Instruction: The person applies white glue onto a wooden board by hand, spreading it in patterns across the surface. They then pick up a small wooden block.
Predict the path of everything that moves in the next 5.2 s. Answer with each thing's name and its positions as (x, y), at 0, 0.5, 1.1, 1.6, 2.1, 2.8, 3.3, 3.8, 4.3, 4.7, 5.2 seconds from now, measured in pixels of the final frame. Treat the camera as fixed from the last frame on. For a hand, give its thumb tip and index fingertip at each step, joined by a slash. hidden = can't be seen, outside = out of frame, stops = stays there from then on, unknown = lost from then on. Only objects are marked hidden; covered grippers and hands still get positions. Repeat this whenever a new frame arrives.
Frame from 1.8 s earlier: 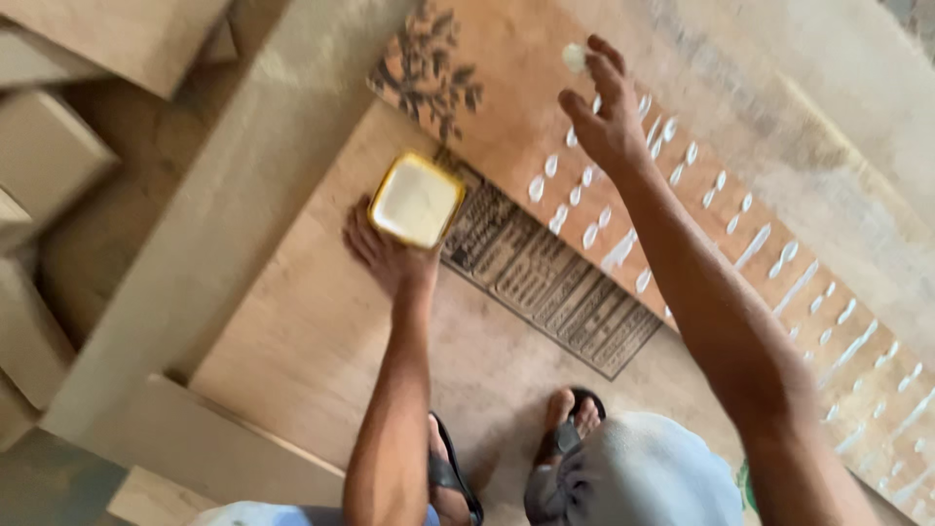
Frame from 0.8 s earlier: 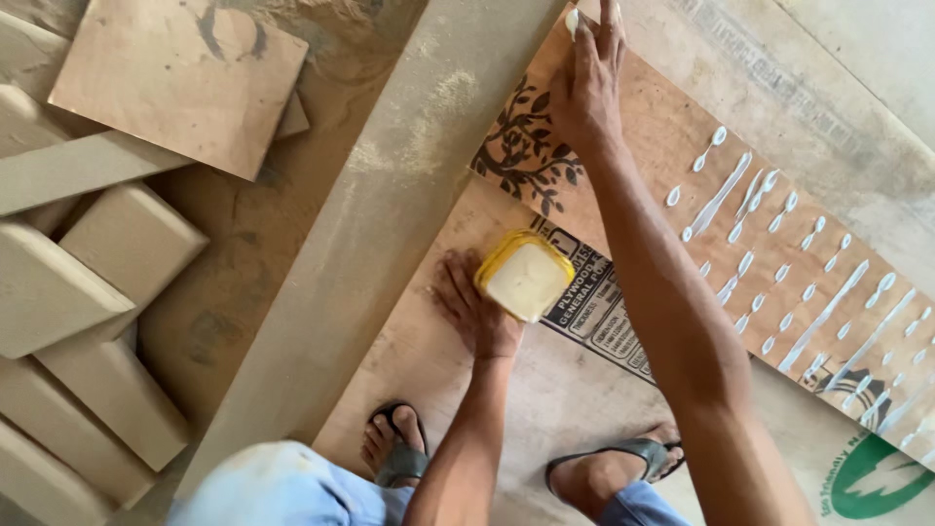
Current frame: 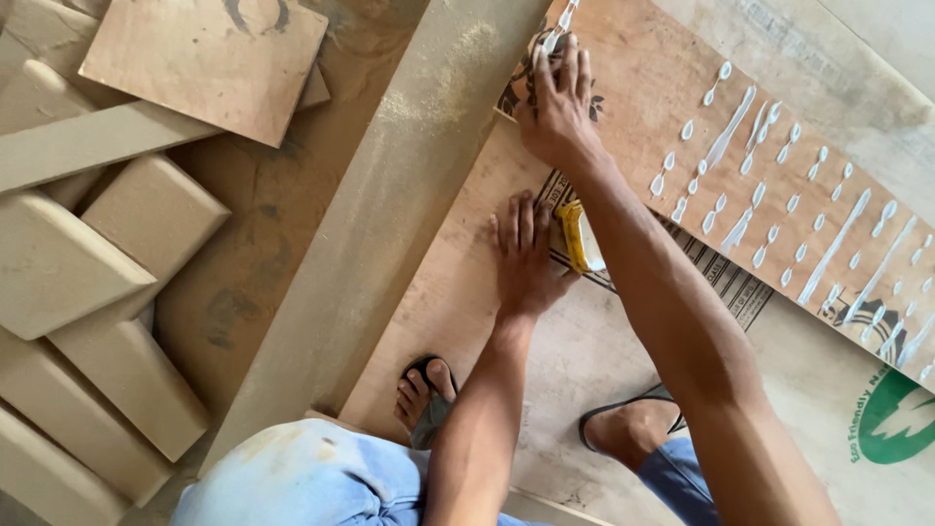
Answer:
yellow glue tub: (580, 237) (580, 237) (600, 221) (631, 182) (613, 145) (507, 199) (506, 183) (507, 176) (540, 142) (540, 120) (496, 175)
left hand: (581, 269)/(543, 203) (581, 269)/(539, 201) (585, 223)/(572, 187) (616, 185)/(601, 151) (622, 175)/(563, 135) (535, 216)/(492, 191) (535, 202)/(504, 174) (534, 196)/(464, 158) (537, 153)/(502, 121) (550, 145)/(485, 115) (528, 189)/(476, 166)
right hand: (526, 108)/(545, 49) (501, 166)/(501, 99) (640, 281)/(636, 213) (616, 290)/(622, 210) (693, 249)/(658, 211) (664, 60)/(663, 15) (610, 139)/(623, 88) (583, 200)/(599, 146) (541, 256)/(541, 160) (607, 228)/(583, 176) (688, 69)/(705, 13)

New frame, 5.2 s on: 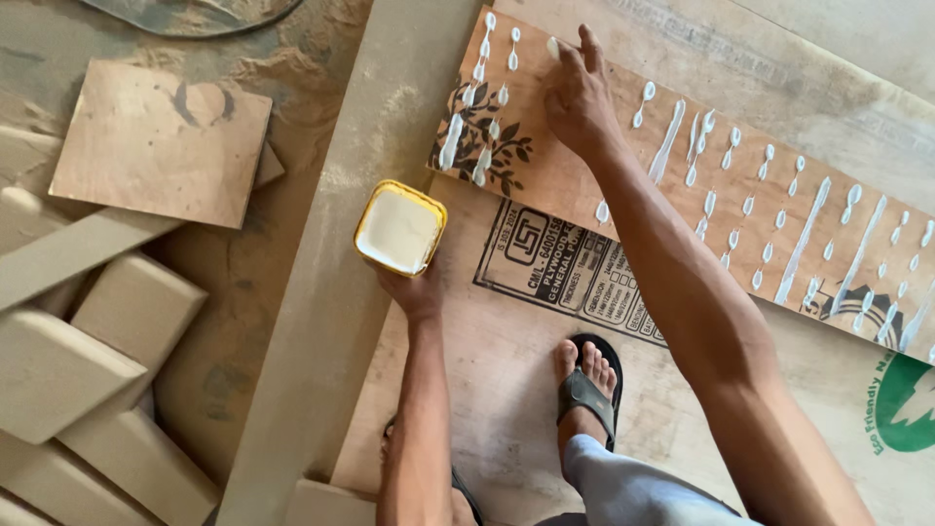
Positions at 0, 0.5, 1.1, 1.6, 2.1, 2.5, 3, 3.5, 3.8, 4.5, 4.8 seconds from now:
yellow glue tub: (400, 229) (402, 216) (402, 213) (421, 195) (417, 174) (424, 209) (420, 210) (415, 195) (435, 166) (503, 152) (494, 187)
left hand: (432, 236)/(378, 226) (433, 224)/(383, 211) (436, 226)/(375, 213) (433, 207)/(374, 189) (443, 197)/(361, 178) (451, 219)/(389, 202) (450, 224)/(400, 205) (445, 212)/(370, 188) (445, 181)/(386, 143) (527, 173)/(463, 138) (522, 209)/(447, 176)
right hand: (563, 98)/(563, 46) (519, 146)/(523, 99) (486, 236)/(493, 182) (444, 283)/(433, 188) (471, 259)/(460, 204) (556, 120)/(565, 78) (533, 148)/(553, 100) (499, 227)/(506, 177) (461, 256)/(454, 160) (582, 201)/(573, 183) (576, 102)/(610, 51)

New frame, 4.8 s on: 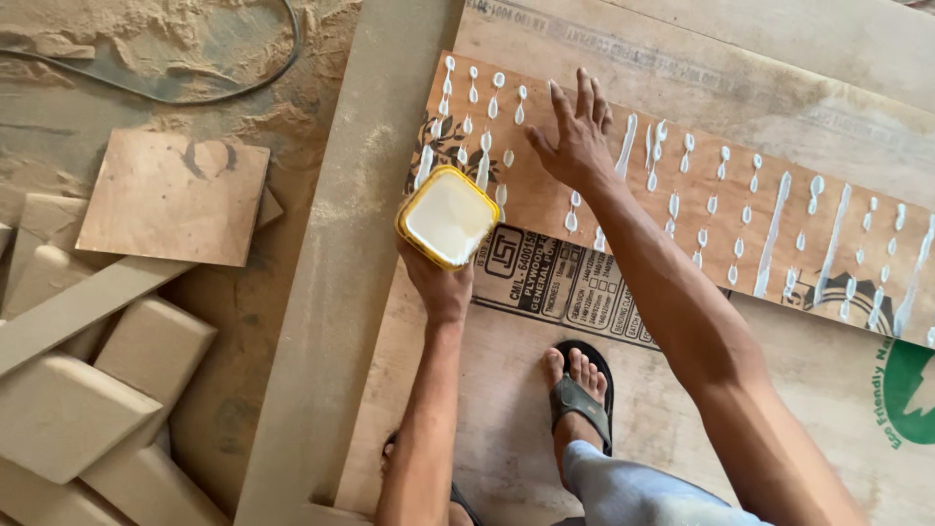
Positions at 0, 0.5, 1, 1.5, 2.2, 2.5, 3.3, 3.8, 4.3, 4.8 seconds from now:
yellow glue tub: (449, 218) (433, 201) (423, 199) (425, 181) (428, 209) (421, 207) (428, 211) (457, 263) (481, 305) (481, 305)
left hand: (476, 235)/(407, 213) (462, 224)/(393, 197) (421, 209)/(371, 185) (444, 200)/(367, 167) (454, 228)/(382, 210) (453, 227)/(377, 210) (462, 233)/(384, 210) (487, 280)/(425, 253) (485, 295)/(462, 276) outside
right hand: (531, 132)/(557, 83) (493, 228)/(515, 174) (445, 290)/(436, 203) (455, 258)/(459, 199) (538, 151)/(572, 100) (509, 236)/(548, 175) (601, 202)/(542, 204) (669, 196)/(609, 183) (859, 81)/(877, 57) outside

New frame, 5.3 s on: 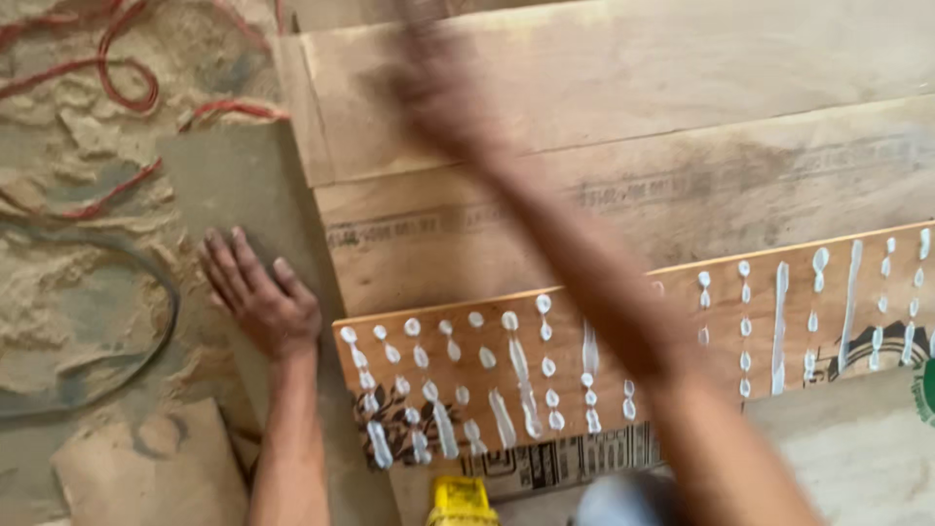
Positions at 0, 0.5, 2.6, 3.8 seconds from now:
small wooden block: (304, 110) (304, 110) (331, 150) (393, 505)
left hand: (274, 259)/(231, 229) (244, 283)/(203, 254) (199, 322)/(142, 300) outside
right hand: (680, 8)/outside (116, 217)/(82, 119) (254, 163)/(237, 95) outside

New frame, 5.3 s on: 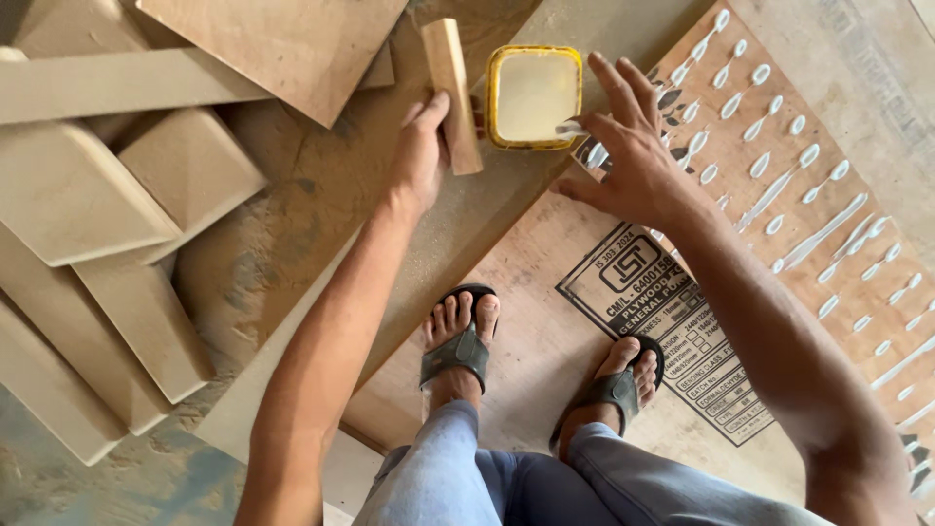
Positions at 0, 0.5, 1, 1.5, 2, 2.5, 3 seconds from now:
small wooden block: (453, 96) (597, 132) (641, 139) (640, 112) (615, 74) (519, 50) (506, 52)
left hand: (441, 92)/(457, 93) (578, 130)/(595, 86) (634, 133)/(638, 67) (630, 107)/(628, 41) (605, 69)/(600, 7) (509, 38)/outside (491, 52)/(493, 8)
right hand: (557, 186)/(570, 131) (689, 155)/(676, 56) (742, 131)/(722, 32) (720, 137)/(689, 38) (663, 167)/(655, 64) (592, 172)/(606, 96) (567, 157)/(568, 124)

